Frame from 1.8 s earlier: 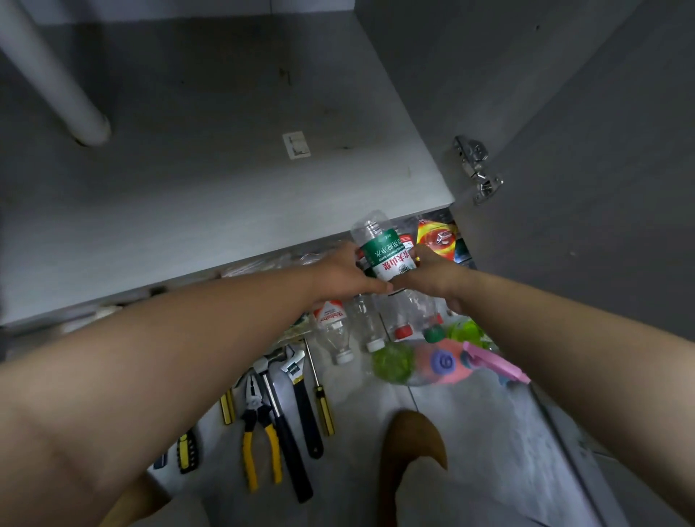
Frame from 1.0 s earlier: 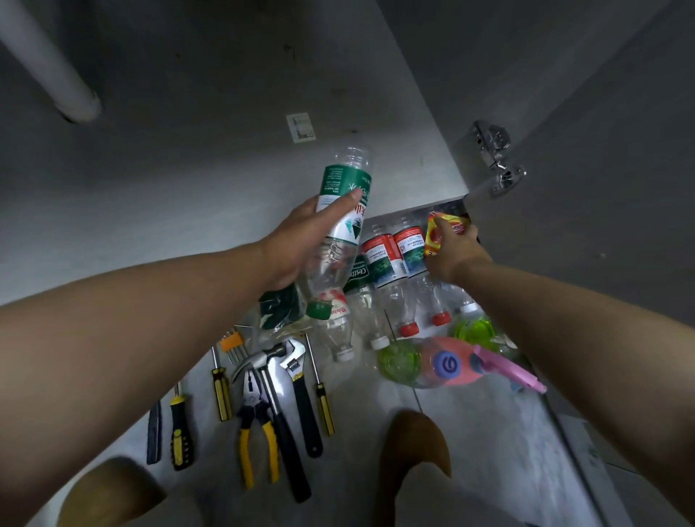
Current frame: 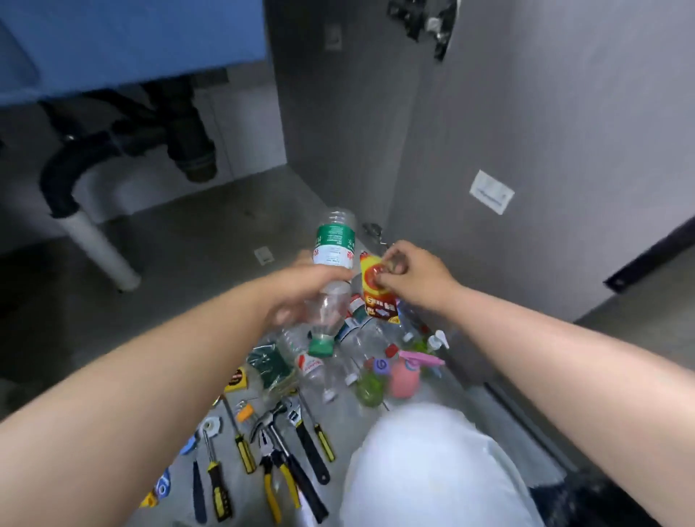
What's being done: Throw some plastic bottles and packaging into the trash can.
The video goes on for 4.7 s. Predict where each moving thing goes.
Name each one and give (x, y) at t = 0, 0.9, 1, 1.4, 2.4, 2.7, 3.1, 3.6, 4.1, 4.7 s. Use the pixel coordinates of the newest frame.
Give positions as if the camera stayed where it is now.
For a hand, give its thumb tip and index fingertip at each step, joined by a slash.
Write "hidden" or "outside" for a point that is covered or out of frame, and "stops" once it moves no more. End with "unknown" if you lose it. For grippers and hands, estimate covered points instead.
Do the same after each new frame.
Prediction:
clear bottle with green cap and green-white label: (330, 278) (610, 478) (612, 477) (641, 471) outside outside outside stops
yellow and red snack packet: (378, 289) outside outside stops
clear bottle with white cap and orange-white label: (314, 372) (314, 372) (314, 372) (314, 372) (314, 372) (314, 372) (314, 372) (314, 372) (294, 351) (269, 336)
left hand: (358, 277)/(351, 270) (672, 482)/(608, 457) (663, 483)/(603, 453) (679, 484)/(625, 464) (597, 448)/(577, 449) (601, 443)/(584, 446) (494, 363)/(478, 365) (277, 338)/(271, 347) (241, 367)/(241, 379) (282, 340)/(279, 349)
right hand: (377, 278)/(385, 264) outside outside outside/(644, 514) outside/(574, 519) outside/(584, 513) (597, 471)/(585, 458) (357, 343)/(355, 346) (297, 379)/(309, 361) (272, 361)/(281, 346)

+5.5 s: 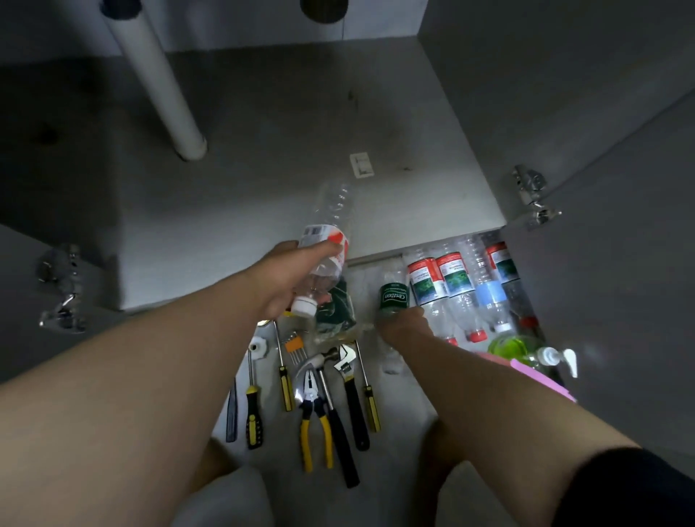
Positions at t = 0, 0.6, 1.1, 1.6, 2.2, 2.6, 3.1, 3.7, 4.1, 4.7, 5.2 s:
clear bottle with white cap and orange-white label: (323, 250) (451, 291) outside outside outside outside outside outside outside outside outside
clear bottle with dark green label and white cap: (393, 308) (548, 309) outside outside outside outside stops
left hand: (343, 252)/(332, 255) (488, 298)/(423, 275) outside outside outside outside outside outside outside (526, 382)/(507, 382) (382, 306)/(380, 314)
right hand: (379, 321)/(411, 316) (557, 324)/(566, 314) outside outside outside outside outside outside outside outside/(681, 452) (431, 314)/(437, 301)

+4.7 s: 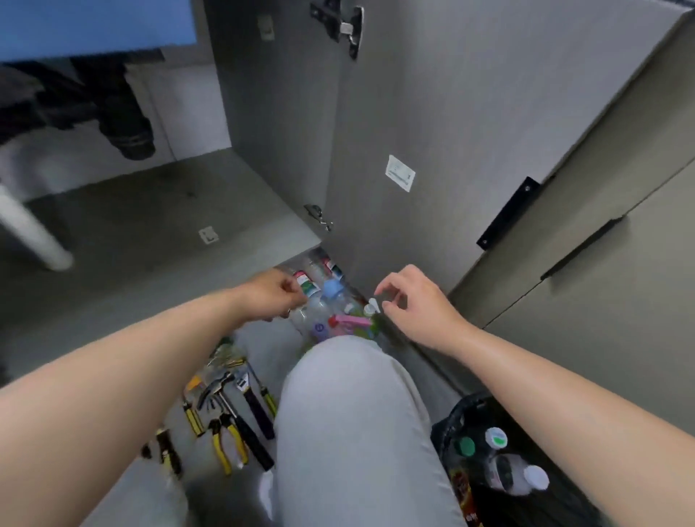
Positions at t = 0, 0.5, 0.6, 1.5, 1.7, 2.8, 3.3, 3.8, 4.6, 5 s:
clear bottle with red cap and red label: (286, 296) (286, 296) (286, 296) (246, 310) (244, 316) (315, 272) (460, 374) (464, 377) (499, 424) (537, 468)
clear bottle with red cap and red label: (308, 288) (308, 288) (308, 288) (305, 290) (309, 296) (372, 255) (573, 392) (481, 512) (455, 494) (455, 494)
left hand: (302, 296)/(299, 304) (244, 305)/(246, 312) (245, 307)/(250, 311) (248, 313)/(245, 312) (246, 317)/(240, 316) (319, 279)/(304, 279) (458, 373)/(425, 347) (462, 368)/(430, 338) (522, 417)/(518, 382) (543, 451)/(539, 404)
right hand: (387, 305)/(377, 299) (291, 304)/(298, 296) (283, 307)/(295, 300) (295, 290)/(307, 284) (299, 304)/(320, 285) (381, 258)/(390, 243) (605, 381)/(617, 370) (498, 506)/(482, 487) (558, 394)/(547, 384) (547, 409)/(557, 396)

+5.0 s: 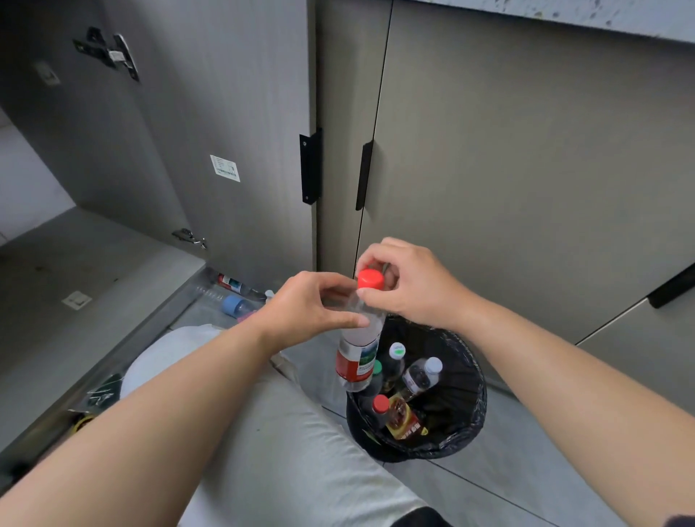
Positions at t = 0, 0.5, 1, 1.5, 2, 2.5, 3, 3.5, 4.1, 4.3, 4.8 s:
clear bottle with red cap and red label: (361, 332) (413, 390) (400, 423) (401, 429) stops
clear bottle with light blue label: (230, 304) (230, 304) (230, 304) (230, 304) (230, 304) (235, 312) (181, 340) (172, 354) (177, 354) (175, 349) (153, 289)
clear bottle with red cap and red label: (232, 285) (232, 285) (232, 285) (232, 285) (232, 285) (232, 285) (232, 285) (229, 281) (222, 313) (208, 314) (199, 277)
left hand: (369, 322)/(366, 295) (347, 311)/(348, 312) (342, 316)/(345, 318) (278, 268)/(280, 273) (139, 325)/(147, 326) (159, 341)/(164, 341) (172, 336)/(161, 338) (168, 350)/(154, 353) (175, 353)/(160, 352) (174, 348)/(159, 346) (157, 300)/(134, 293)
right hand: (362, 292)/(363, 280) (413, 358)/(413, 349) (402, 421)/(405, 417) (356, 359)/(359, 350) (224, 297)/(222, 294) (214, 320)/(232, 300) (156, 335)/(173, 354) (218, 312)/(228, 279) (218, 325)/(230, 303) (205, 323)/(217, 304) (194, 259)/(206, 250)

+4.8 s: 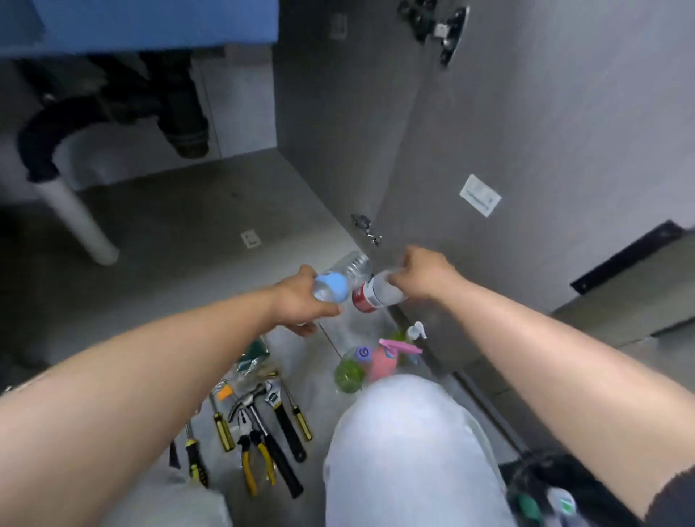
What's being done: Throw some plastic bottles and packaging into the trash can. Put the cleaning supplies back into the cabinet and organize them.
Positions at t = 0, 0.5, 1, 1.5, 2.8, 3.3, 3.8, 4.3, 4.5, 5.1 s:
clear bottle with light blue label: (336, 284) (533, 393) (607, 452) (603, 460) outside outside outside outside hidden hidden
clear bottle with red cap and red label: (380, 291) (647, 468) outside outside outside outside outside outside hidden hidden
green soap bottle with white pump: (404, 340) (404, 340) (404, 340) (404, 340) (404, 340) (404, 340) (404, 340) (404, 340) (404, 340) (391, 334)
left hand: (345, 307)/(323, 283) (577, 439)/(525, 391) (658, 505)/(605, 431) (673, 504)/(649, 446) outside/(654, 526) (625, 523)/(636, 516) (568, 434)/(565, 439) (353, 333)/(352, 323) (355, 360)/(364, 328) (360, 354)/(361, 353)
right hand: (391, 277)/(402, 269) outside outside outside/(572, 525) outside outside (604, 525)/(593, 510) (436, 377)/(431, 350) (419, 350)/(417, 323) (409, 321)/(397, 315)

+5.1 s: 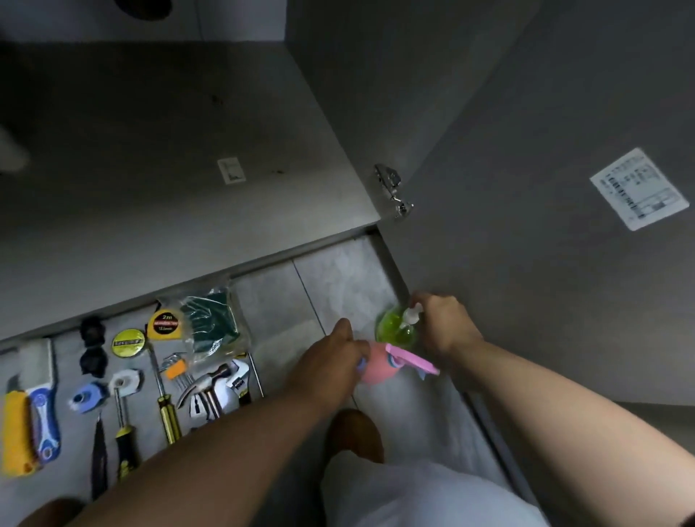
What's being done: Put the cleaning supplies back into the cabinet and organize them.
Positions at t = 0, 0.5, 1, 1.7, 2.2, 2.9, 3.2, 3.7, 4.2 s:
green soap bottle with white pump: (396, 327) (359, 252) stops
pink spray bottle: (382, 363) (382, 363) (382, 363) (375, 283) (382, 279) stops
clear bottle of green liquid with purple cap: (359, 364) (368, 369) (358, 358) (351, 349) (356, 342) (371, 334) (389, 324) (397, 317) (381, 328)
left hand: (361, 366)/(362, 362) (365, 364)/(374, 351) (360, 360)/(361, 351) (356, 358)/(353, 336) (364, 346)/(353, 328) (354, 330)/(355, 328) (332, 349)/(337, 351) (324, 350)/(330, 355) (205, 325)/(180, 337)
right hand: (429, 327)/(414, 314) (386, 246)/(377, 239) (385, 329)/(389, 331) (391, 261)/(401, 269) (389, 322)/(372, 296) (354, 349)/(362, 331) (390, 323)/(403, 317) (410, 313)/(436, 302) (257, 328)/(271, 320)

